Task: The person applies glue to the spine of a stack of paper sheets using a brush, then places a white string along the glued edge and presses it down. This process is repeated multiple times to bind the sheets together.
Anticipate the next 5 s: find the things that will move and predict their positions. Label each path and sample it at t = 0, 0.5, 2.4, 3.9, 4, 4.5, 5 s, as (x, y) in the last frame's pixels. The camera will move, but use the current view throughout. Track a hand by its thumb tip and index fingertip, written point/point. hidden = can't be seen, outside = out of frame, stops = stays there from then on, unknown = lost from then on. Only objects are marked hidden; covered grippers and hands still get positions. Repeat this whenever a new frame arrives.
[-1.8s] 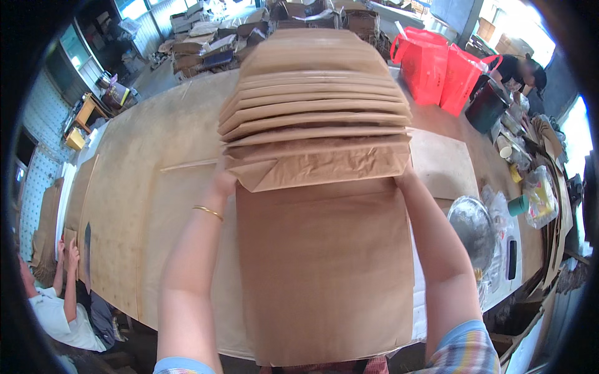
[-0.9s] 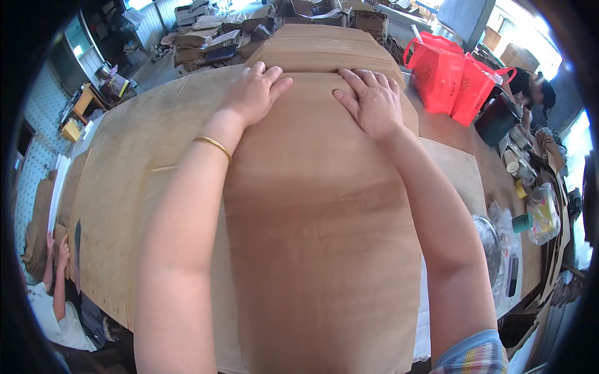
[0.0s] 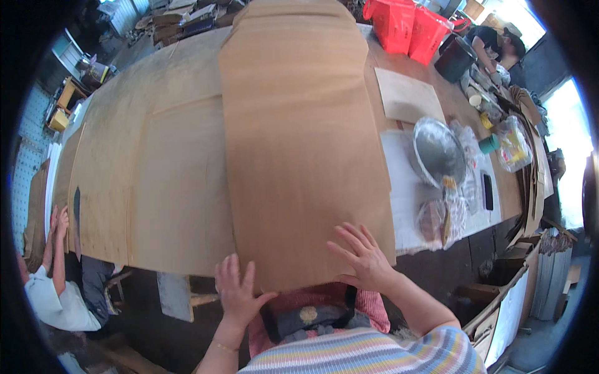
bundle of white strings: hidden hidden outside (442, 371) (452, 371) outside outside
left hand: (269, 291)/(251, 262) (275, 264)/(259, 222) (304, 307)/(297, 306) (329, 305)/(333, 300) (325, 308)/(329, 303) (395, 327)/(402, 293) outside/(349, 373)
right hand: (342, 272)/(331, 243) (346, 250)/(345, 215) (395, 318)/(392, 319) outside outside/(465, 373) outside unknown

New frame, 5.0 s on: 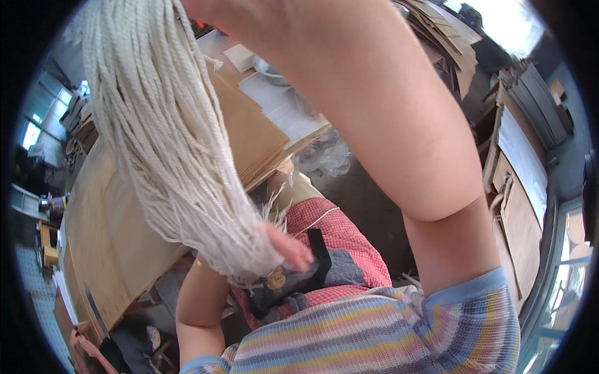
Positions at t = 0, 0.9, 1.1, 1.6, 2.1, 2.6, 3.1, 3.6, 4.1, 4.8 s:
bundle of white strings: (164, 131) (282, 232) (282, 234) (287, 236) (280, 238) stops
wooden-handled glue brush: (315, 86) (315, 86) (315, 86) (315, 86) (310, 51) (307, 51) (236, 119) (192, 190) (231, 152) (335, 97)
single white string: hidden hidden hidden hidden hidden hidden hidden (226, 225) (237, 223) (256, 230)
left hand: (256, 264)/(294, 273) (229, 279)/(226, 274) (226, 276)/(228, 275) (222, 273)/(216, 274) (245, 275)/(241, 269) (233, 268)/(231, 264) (210, 256)/(206, 250) (210, 245)/(207, 245) (212, 245)/(208, 245) (198, 250)/(199, 252)

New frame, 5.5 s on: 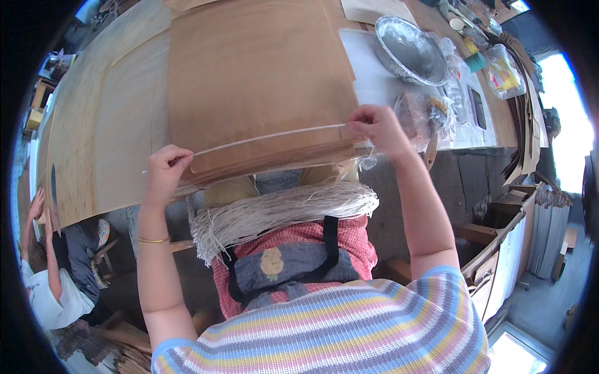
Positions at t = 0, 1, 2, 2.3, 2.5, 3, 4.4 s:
wooden-handled glue brush: (434, 134) (434, 134) (434, 134) (434, 134) (434, 134) (434, 134) (456, 78)
brown paper bag: (257, 73) (257, 73) (257, 69) (258, 68) (257, 66) (228, 74) (122, 132)
single white string: (270, 137) (268, 141) (156, 170) (156, 170) (154, 169) hidden (147, 170)
left hand: (189, 158)/(189, 155) (202, 175)/(208, 158) (218, 169)/(185, 142) (197, 162)/(179, 145) (207, 160)/(186, 143) (177, 221)/(176, 222) (235, 239)/(236, 238)
right hand: (351, 127)/(349, 123) (345, 137)/(346, 127) (329, 138)/(352, 107) (338, 124)/(357, 118) (341, 123)/(357, 120) (345, 183)/(343, 173) (450, 77)/(451, 81)

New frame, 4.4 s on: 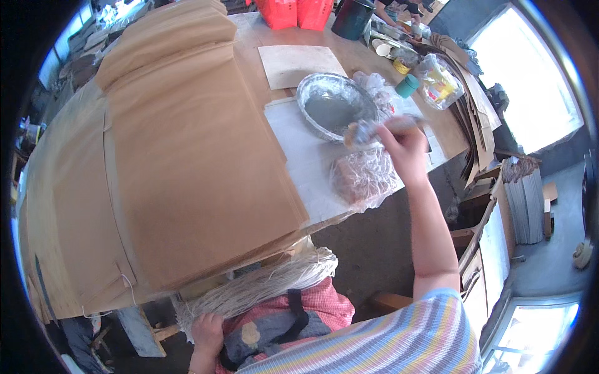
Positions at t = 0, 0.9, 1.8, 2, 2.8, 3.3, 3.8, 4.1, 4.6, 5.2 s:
wooden-handled glue brush: (384, 130) (327, 162) (224, 240) (269, 222) (384, 181) stops
single white string: hidden hidden (229, 287) (238, 287) (251, 323) (224, 242) (225, 241) (228, 240) (129, 292) (136, 286)
left hand: (220, 322)/(220, 321) (198, 326)/(196, 323) (190, 297)/(187, 297) (184, 299)/(183, 300) (210, 361)/(201, 357) (146, 278)/(143, 276) (160, 268)/(157, 264) (167, 275)/(168, 265) (173, 270)/(165, 261) (191, 272)/(160, 250)
right hand: (379, 130)/(380, 132) (349, 159)/(346, 153) (222, 242)/(221, 240) (264, 221)/(269, 220) (335, 250)/(321, 245) (309, 214)/(304, 211) (298, 213)/(306, 205) (295, 228)/(305, 217) (278, 213)/(280, 211) (255, 241)/(263, 205)

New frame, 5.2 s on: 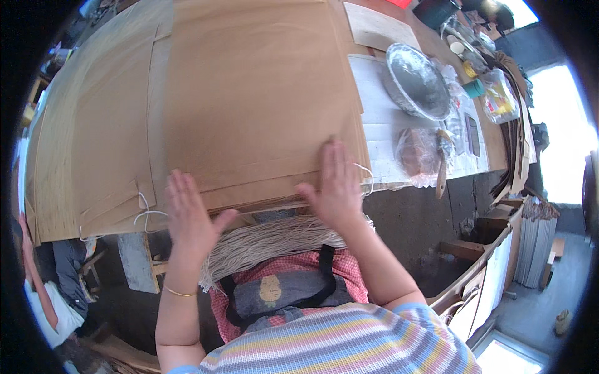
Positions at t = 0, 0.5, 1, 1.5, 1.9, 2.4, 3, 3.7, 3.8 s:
brown paper bag: (257, 93) (257, 78) (259, 75) (262, 78) (263, 79) (255, 82) (107, 126) (111, 139) (111, 139)
single white string: (150, 213) (150, 213) (150, 213) (150, 213) (150, 213) (154, 199) (159, 185) (147, 208) (147, 208)
right hand: (303, 184)/(324, 148) (338, 163)/(356, 152) (338, 165)/(358, 157) (340, 166)/(358, 165) (339, 168)/(359, 165) (380, 195)/(377, 176) (159, 181)/(162, 172) (443, 186)/(441, 160) (441, 186)/(438, 162)

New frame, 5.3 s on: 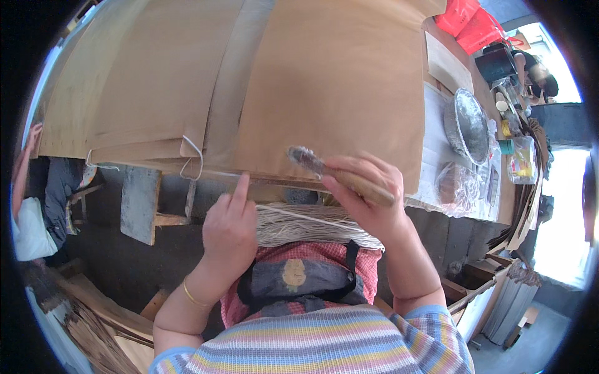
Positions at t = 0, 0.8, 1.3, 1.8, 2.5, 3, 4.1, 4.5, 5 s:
wooden-handled glue brush: (339, 175) (413, 173) (484, 193) (470, 202) stops
single white string: (295, 216) (305, 207) (301, 212) (274, 279) (330, 161) (348, 165) (334, 165) (175, 158) (233, 159)
left hand: (247, 216)/(249, 211) (252, 198)/(250, 197) (249, 196)/(244, 199) (226, 294)/(211, 284) (229, 148)/(228, 142) (242, 165)/(260, 153) (252, 196)/(261, 155) (251, 159)/(246, 147) (302, 190)/(305, 144)
right hand: (329, 181)/(335, 174) (410, 166)/(412, 171) (477, 199)/(479, 191) (357, 279)/(350, 269) (396, 179)/(409, 173) (401, 187)/(414, 182) (395, 189)/(394, 180) (395, 167)/(396, 168) (338, 181)/(355, 149)

